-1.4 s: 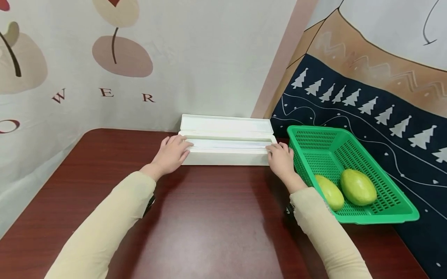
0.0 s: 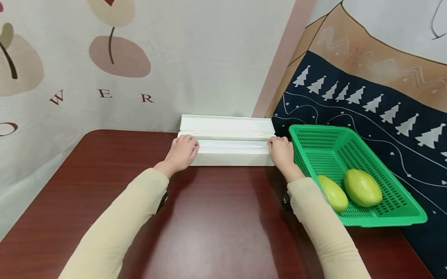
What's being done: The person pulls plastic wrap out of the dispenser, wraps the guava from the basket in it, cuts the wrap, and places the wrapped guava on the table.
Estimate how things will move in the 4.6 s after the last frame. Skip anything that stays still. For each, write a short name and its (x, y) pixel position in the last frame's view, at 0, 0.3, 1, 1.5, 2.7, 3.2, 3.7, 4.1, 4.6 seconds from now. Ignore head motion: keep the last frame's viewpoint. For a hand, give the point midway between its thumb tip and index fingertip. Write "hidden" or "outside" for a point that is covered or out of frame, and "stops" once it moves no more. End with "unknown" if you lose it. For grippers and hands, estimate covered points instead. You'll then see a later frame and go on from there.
clear plastic wrap: (230, 145) (232, 145) (235, 141) (235, 140) (230, 141) (230, 140) (230, 140) (231, 139) (231, 134)
left hand: (191, 147) (195, 146) (204, 140) (201, 138) (185, 137) (182, 135) (182, 134) (183, 128) (179, 121)
right hand: (263, 144) (264, 140) (264, 136) (262, 135) (267, 136) (266, 139) (267, 139) (268, 134) (272, 126)

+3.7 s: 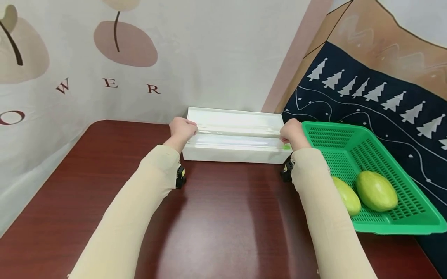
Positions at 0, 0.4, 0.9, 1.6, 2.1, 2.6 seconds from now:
clear plastic wrap: (237, 136) (238, 135) (239, 130) (240, 123) (240, 117) (241, 111)
left hand: (189, 128) (189, 122) (186, 115) (183, 100) (181, 90) (180, 75)
right hand: (277, 137) (278, 131) (283, 123) (293, 110) (300, 100) (310, 89)

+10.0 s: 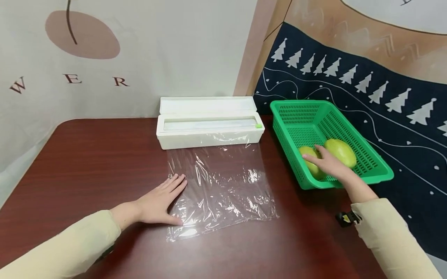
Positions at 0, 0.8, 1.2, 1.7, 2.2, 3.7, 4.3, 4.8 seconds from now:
green guava: (312, 162) (308, 156) (309, 146) (313, 136) (290, 138) (215, 179) (217, 175) (217, 174)
right hand: (304, 149) (302, 150) (304, 139) (310, 127) (289, 130) (211, 178) (216, 172) (239, 177)

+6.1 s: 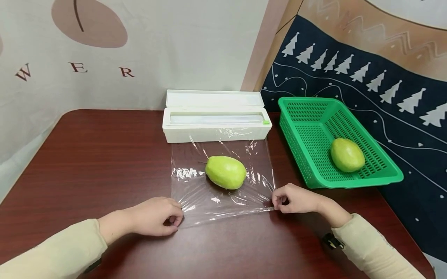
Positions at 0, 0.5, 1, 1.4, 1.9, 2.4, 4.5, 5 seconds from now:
clear plastic wrap: (223, 181) (224, 177) (224, 172) (224, 165) (224, 163) (225, 160) (221, 157) (222, 155)
green guava: (226, 172) (226, 172) (226, 172) (226, 172) (226, 172) (226, 172) (225, 157) (225, 157)
left hand: (168, 229) (164, 222) (159, 205) (159, 189) (162, 170) (165, 156) (177, 138) (212, 160)
right hand: (272, 210) (277, 203) (279, 197) (278, 185) (275, 169) (272, 157) (229, 157) (228, 155)

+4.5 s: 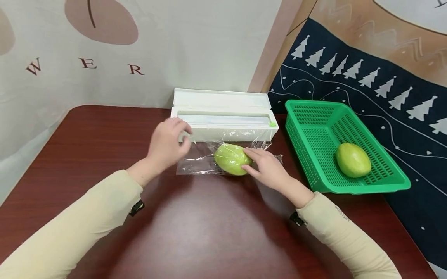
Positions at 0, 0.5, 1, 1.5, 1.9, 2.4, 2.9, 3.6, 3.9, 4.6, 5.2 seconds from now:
clear plastic wrap: (227, 157) (228, 155) (228, 153) (229, 150) (230, 150) (230, 148) stops
green guava: (233, 159) (233, 158) (232, 155) (233, 152) (234, 151) (232, 149) (231, 146) stops
left hand: (185, 138) (219, 161) (219, 158) (220, 152) (220, 149) (216, 147) (214, 144) stops
right hand: (236, 158) (234, 156) (230, 157) (231, 152) (233, 153) (236, 149) (236, 145) stops

